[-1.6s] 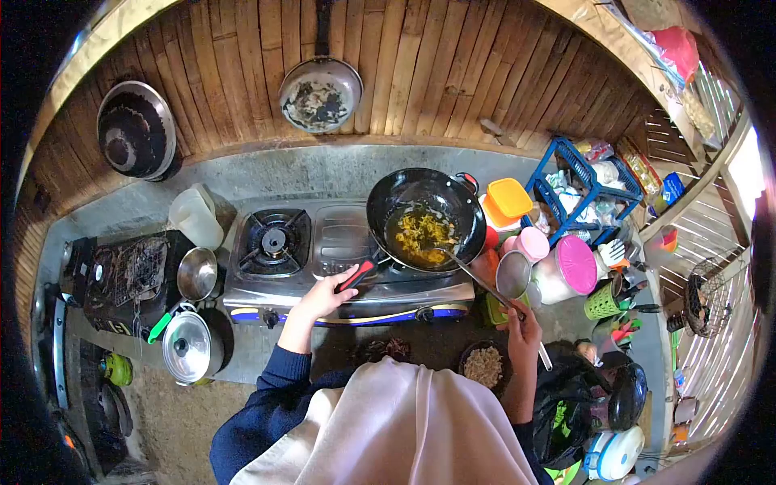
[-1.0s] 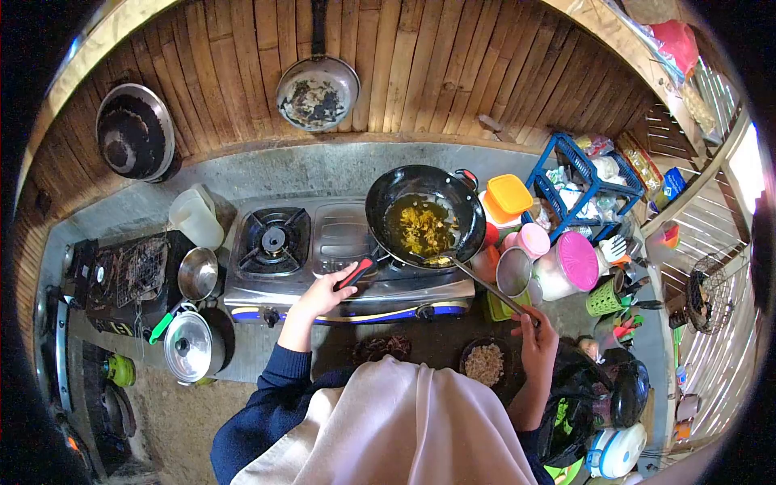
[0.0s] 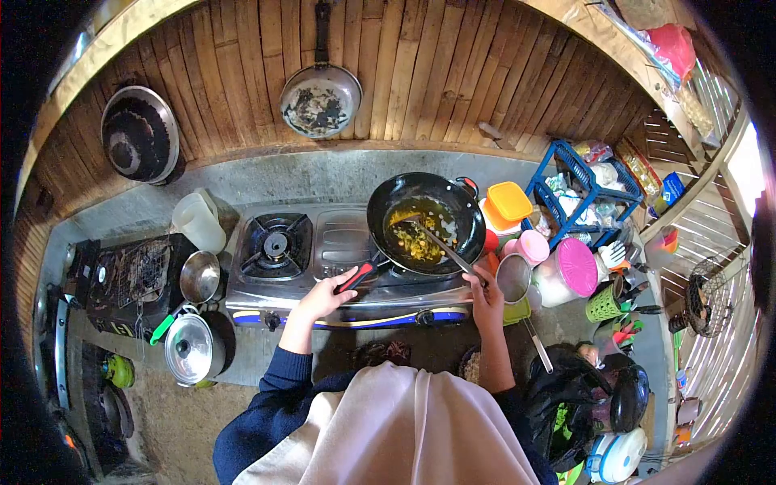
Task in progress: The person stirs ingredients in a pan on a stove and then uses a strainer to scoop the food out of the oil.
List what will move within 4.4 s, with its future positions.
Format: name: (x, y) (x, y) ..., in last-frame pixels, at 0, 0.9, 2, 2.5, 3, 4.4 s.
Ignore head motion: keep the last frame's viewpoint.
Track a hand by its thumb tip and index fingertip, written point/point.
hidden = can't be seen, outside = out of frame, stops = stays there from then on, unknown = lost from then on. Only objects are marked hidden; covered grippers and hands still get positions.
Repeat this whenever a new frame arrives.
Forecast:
long-handled metal spatula: (445, 249) (468, 278) (474, 282) (454, 246) (468, 254) (478, 284)
right hand: (473, 279)/(475, 266) (505, 307)/(505, 299) (504, 313)/(508, 303) (474, 278)/(479, 268) (488, 284)/(491, 277) (518, 311)/(518, 303)

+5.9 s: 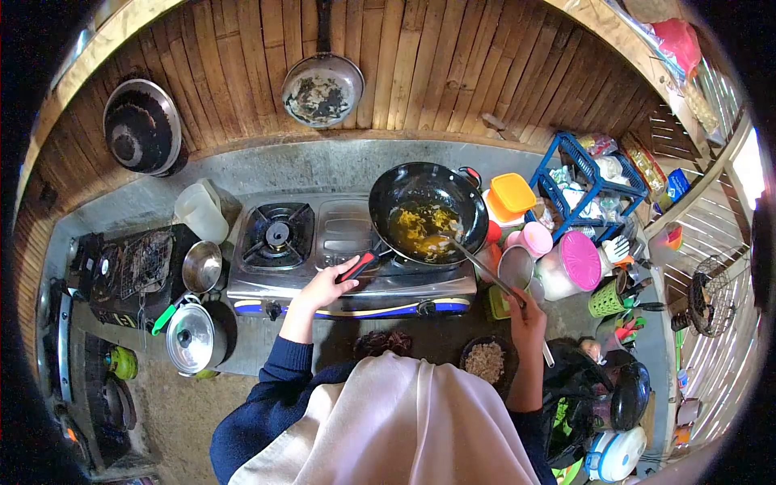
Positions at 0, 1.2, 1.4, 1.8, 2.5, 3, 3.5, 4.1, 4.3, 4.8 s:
long-handled metal spatula: (481, 267) (479, 283) (466, 272) (447, 239) (466, 254) (479, 283) (484, 290) (463, 278) (445, 260) (445, 231)
right hand: (511, 298)/(514, 288) (516, 317)/(517, 308) (496, 306)/(498, 296) (469, 271)/(475, 260) (490, 289)/(493, 276) (509, 320)/(512, 308) (517, 330)/(518, 319) (487, 320)/(493, 305) (470, 301)/(475, 287) (463, 267)/(468, 252)

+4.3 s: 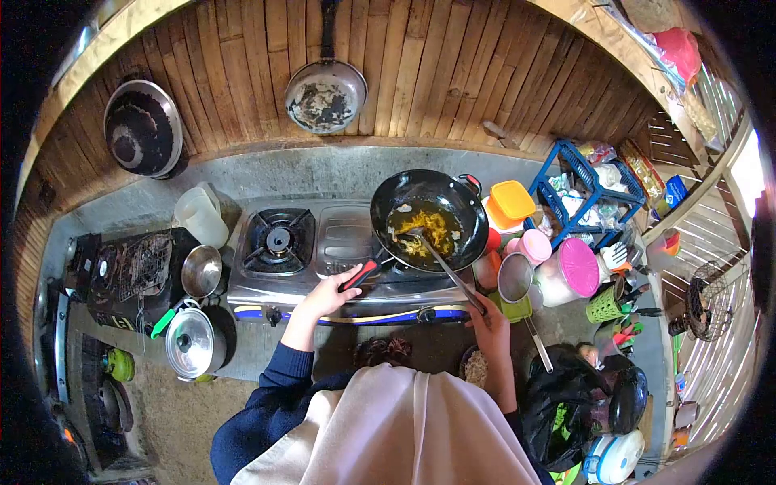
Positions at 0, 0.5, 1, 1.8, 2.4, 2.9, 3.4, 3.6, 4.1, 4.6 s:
long-handled metal spatula: (446, 268) (447, 239) (466, 274) (482, 294) (468, 283) (447, 249) (462, 261) (467, 273) (486, 294) (490, 296)
right hand: (471, 308)/(476, 294) (464, 275)/(469, 260) (493, 313)/(494, 300) (517, 330)/(515, 323) (501, 316)/(499, 308) (471, 285)/(473, 272) (482, 297)/(484, 287) (495, 312)/(495, 304) (518, 332)/(518, 323) (526, 332)/(526, 323)

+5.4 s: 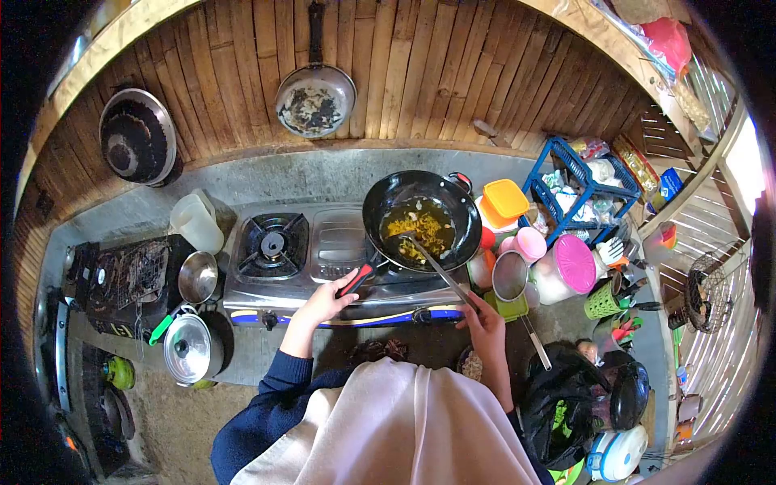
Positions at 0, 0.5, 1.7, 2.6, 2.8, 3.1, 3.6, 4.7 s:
long-handled metal spatula: (440, 270) (436, 241) (483, 297) (447, 259) (440, 243) (450, 248) (475, 282) (479, 289)
right hand: (465, 308)/(469, 294) (451, 283)/(456, 266) (517, 336)/(517, 323) (474, 295)/(477, 282) (464, 280)/(468, 268) (472, 284)/(476, 271) (504, 321)/(507, 309) (515, 325)/(516, 314)

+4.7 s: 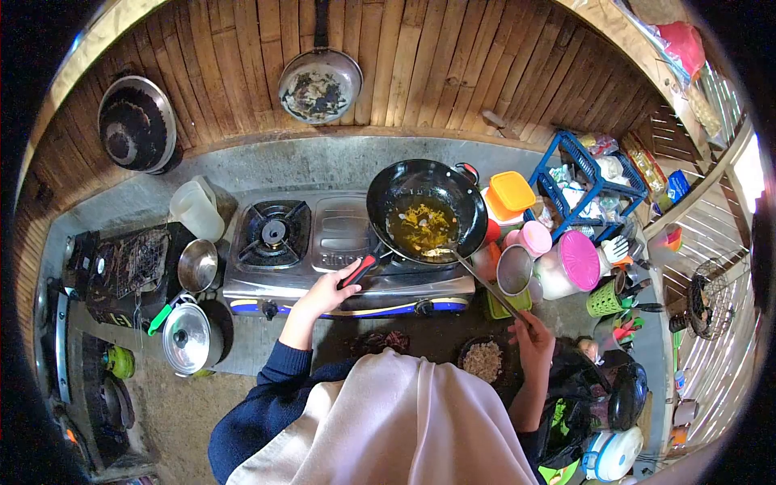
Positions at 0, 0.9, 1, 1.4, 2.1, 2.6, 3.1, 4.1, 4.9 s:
long-handled metal spatula: (485, 284) (445, 237) (443, 233) (451, 244) (491, 279) (472, 250) (450, 225) (495, 274) (443, 221)
right hand: (519, 322)/(521, 311) (458, 272)/(461, 257) (454, 266)/(459, 250) (466, 277)/(468, 261) (517, 305)/(516, 295) (494, 282)/(493, 272) (467, 259)/(469, 245) (524, 299)/(518, 286) (462, 254)/(461, 241)

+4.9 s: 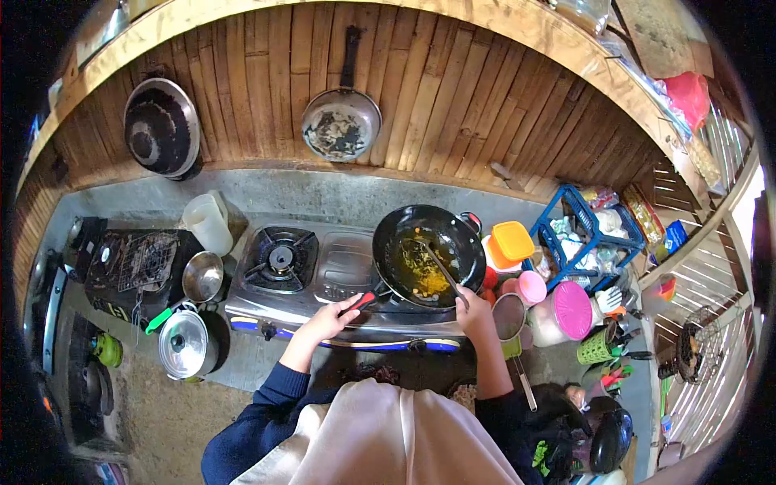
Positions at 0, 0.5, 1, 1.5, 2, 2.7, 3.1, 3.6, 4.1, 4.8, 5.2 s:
long-handled metal spatula: (443, 268) (460, 301) (484, 325) (465, 301) (447, 285) (469, 325) (470, 325) (445, 291) (439, 277) (459, 318) (471, 325)
right hand: (457, 300)/(458, 287) (477, 328)/(479, 315) (507, 355)/(508, 341) (481, 333)/(483, 321) (452, 318)/(457, 303) (488, 349)/(490, 339) (488, 347)/(488, 339) (453, 318)/(457, 303) (442, 301)/(448, 287) (480, 339)/(479, 332) (489, 347)/(488, 338)

